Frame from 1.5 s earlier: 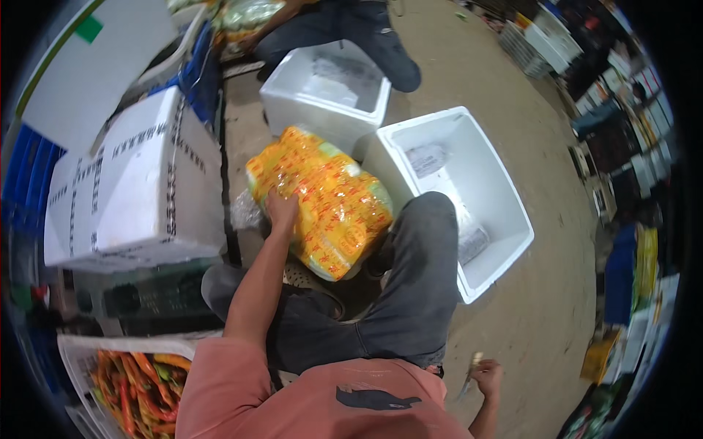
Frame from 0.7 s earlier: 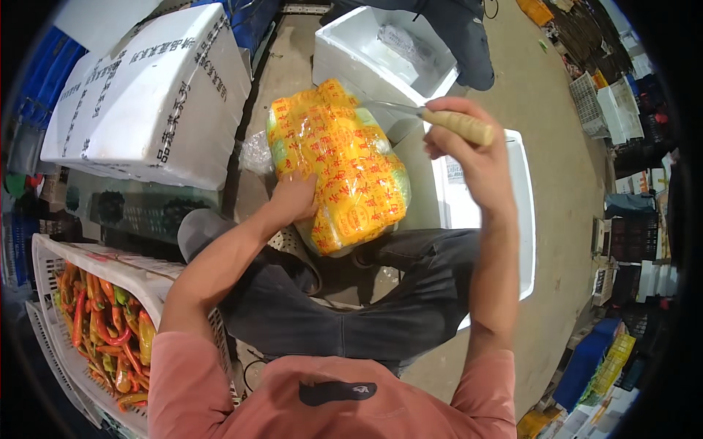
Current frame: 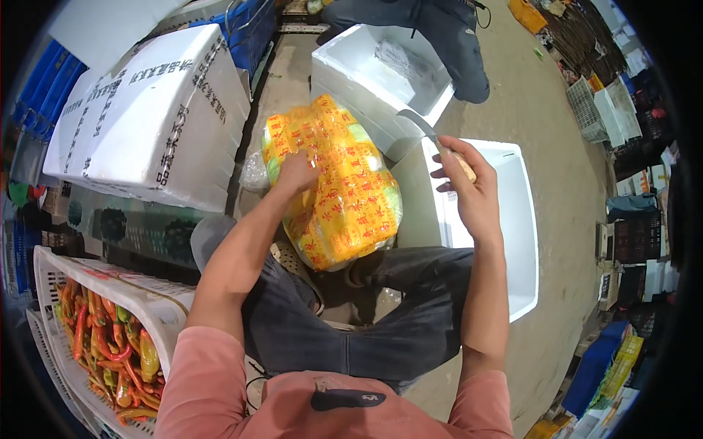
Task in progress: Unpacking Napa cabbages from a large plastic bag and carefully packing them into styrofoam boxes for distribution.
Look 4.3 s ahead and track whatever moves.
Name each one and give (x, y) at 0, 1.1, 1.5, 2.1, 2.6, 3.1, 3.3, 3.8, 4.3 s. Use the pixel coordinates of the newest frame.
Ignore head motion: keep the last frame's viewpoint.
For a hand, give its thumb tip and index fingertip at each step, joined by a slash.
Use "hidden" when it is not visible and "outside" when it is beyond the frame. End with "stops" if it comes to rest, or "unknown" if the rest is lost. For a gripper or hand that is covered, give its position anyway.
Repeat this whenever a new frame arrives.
yellow-taped plastic bag of Napa cabbages: (333, 183) (332, 188) (330, 187) (330, 188) (333, 187) (337, 188) (326, 189) stops
curved knife with wooden handle: (437, 142) (376, 148) (368, 151) (367, 154) (368, 156) (364, 155) (347, 154) (332, 149) (347, 141)
left hand: (317, 169)/(308, 157) (280, 163)/(281, 167) (281, 166)/(276, 163) (287, 169)/(283, 158) (291, 170)/(287, 172) (302, 171)/(299, 173) (281, 174)/(279, 176) (290, 170)/(287, 167) (282, 167)/(283, 164)
right hand: (445, 155)/(439, 142) (382, 162)/(380, 149) (375, 165)/(373, 150) (375, 167)/(372, 154) (377, 166)/(378, 148) (369, 164)/(375, 158) (354, 161)/(359, 156) (331, 157)/(339, 145) (337, 147)/(347, 145)

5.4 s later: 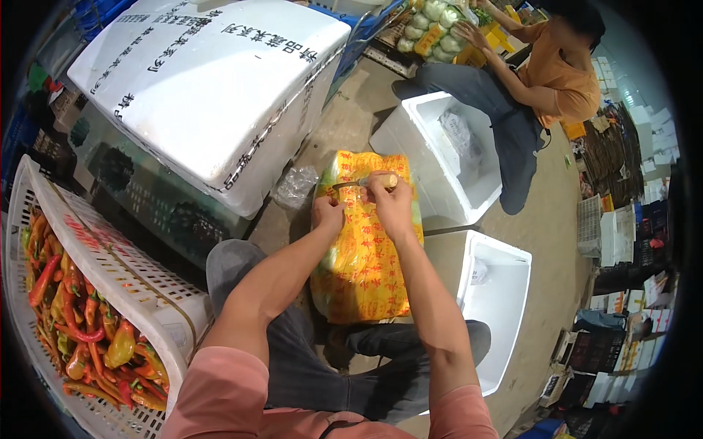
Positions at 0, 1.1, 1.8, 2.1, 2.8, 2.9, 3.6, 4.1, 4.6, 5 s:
curved knife with wooden handle: (364, 182) (349, 184) (430, 191) (472, 248) (475, 251) (475, 250) (469, 247) (465, 250) (471, 243) (474, 245)
left hand: (341, 206)/(337, 210) (341, 204)/(336, 207) (344, 198)/(341, 190) (347, 203)/(343, 191) (332, 187)/(324, 183) (329, 186)/(322, 182) (342, 187)/(325, 176) (337, 196)/(331, 195) (343, 195)/(330, 192) (347, 214)/(335, 211)
right hand: (371, 179)/(370, 178) (351, 184)/(357, 181) (437, 193)/(437, 186) (489, 251)/(483, 247) (490, 254)/(482, 252) (489, 252)/(481, 249) (482, 250)/(475, 247) (477, 250)/(471, 250) (487, 243)/(480, 241) (490, 245)/(483, 243)

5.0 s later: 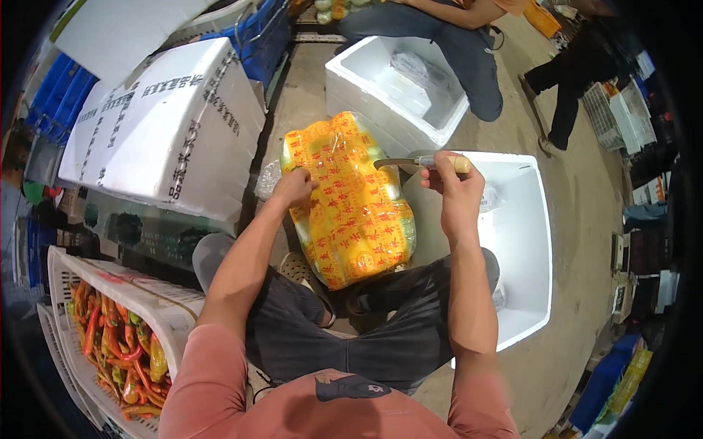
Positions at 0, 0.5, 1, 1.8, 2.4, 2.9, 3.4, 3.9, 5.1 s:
curved knife with wooden handle: (423, 161) (417, 168) (398, 179) (335, 187) (334, 197) (349, 196) (342, 195) (340, 201) (345, 215)
left hand: (318, 185)/(307, 187) (310, 194)/(301, 198) (320, 206)/(306, 197) (316, 201)/(314, 200) (309, 204)/(306, 204) (318, 221)/(313, 215) (321, 222)/(315, 218) (322, 225)/(315, 223) (329, 238)/(324, 232)
right hand: (440, 155)/(435, 156) (434, 163)/(429, 164) (409, 174)/(408, 175) (340, 189)/(340, 184) (337, 194)/(342, 193) (354, 191)/(356, 191) (344, 193)/(348, 191) (343, 194)/(348, 194) (348, 207)/(350, 208)

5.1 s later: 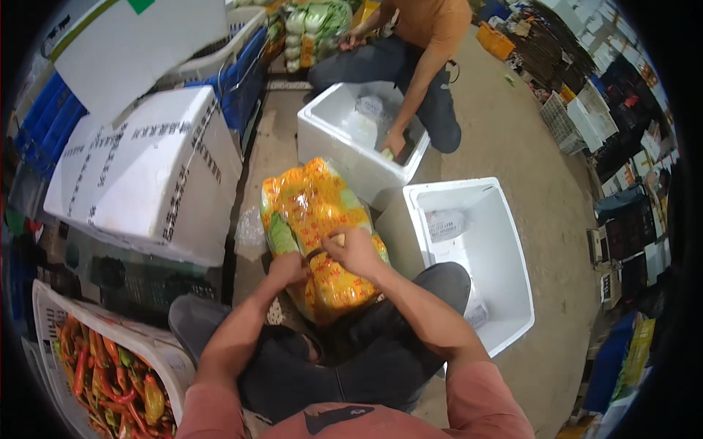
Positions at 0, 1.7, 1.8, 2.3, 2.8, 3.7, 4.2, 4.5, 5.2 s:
curved knife with wooden handle: (324, 248) (323, 273) (334, 280) (321, 273) (321, 300) (333, 219) (335, 222) (349, 210) (309, 303)
left hand: (309, 274)/(304, 269) (290, 302)/(287, 297) (295, 305)/(291, 294) (309, 306)/(303, 302) (296, 315)/(294, 312) (288, 217)/(263, 223) (280, 209)/(273, 222) (310, 222)/(293, 229) (316, 215)/(318, 217)
right hand: (326, 241)/(328, 242) (324, 263)/(330, 267) (332, 271)/(340, 274) (319, 263)/(327, 267) (318, 296)/(329, 295) (338, 239)/(339, 232) (334, 234)/(341, 237) (346, 221)/(352, 229) (302, 308)/(302, 315)

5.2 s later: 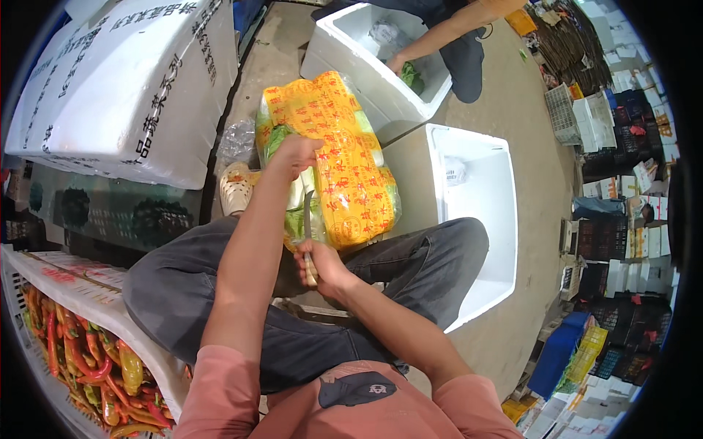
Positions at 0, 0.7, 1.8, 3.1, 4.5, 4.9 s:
curved knife with wooden handle: (308, 241) (317, 193) (332, 201) (437, 147) (413, 168) (406, 128)
left hand: (325, 140)/(325, 142) (329, 145)/(325, 146) (324, 150)/(322, 154) (341, 149)/(334, 147) (328, 111)/(332, 117) (277, 144)/(276, 141)
right hand: (300, 246)/(298, 255) (319, 184)/(312, 186) (328, 195)/(318, 201) (417, 149)/(421, 160) (413, 176)/(422, 168) (405, 140)/(403, 151)

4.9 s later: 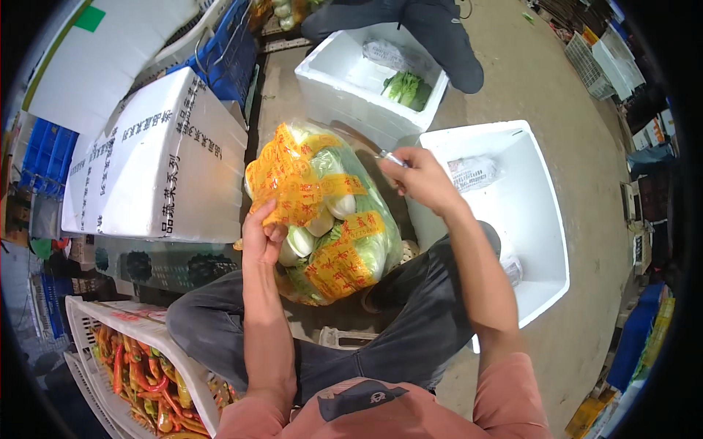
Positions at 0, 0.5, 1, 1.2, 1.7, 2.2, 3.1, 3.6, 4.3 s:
yellow-taped plastic bag of Napa cabbages: (321, 213) (342, 201) (341, 200) (337, 202) (319, 209) (310, 214) (313, 214) (309, 208) (306, 213)
curved knife with wooden handle: (380, 151) (417, 152) (404, 161) (391, 167) (362, 196) (355, 205) (354, 212) (330, 161) (323, 157)
left hand: (272, 200)/(274, 196) (338, 181)/(338, 180) (347, 175)/(358, 189) (341, 181)/(351, 193) (300, 208)/(307, 216) (287, 220)/(293, 222) (260, 215)/(272, 214) (258, 212)/(271, 214) (229, 206)/(237, 231)
right hand: (382, 164)/(386, 175) (415, 162)/(427, 159) (407, 168)/(414, 167) (396, 175)/(400, 173) (368, 206)/(375, 210) (363, 217)/(370, 215) (365, 219)/(369, 217) (337, 168)/(341, 166) (328, 166)/(334, 166)

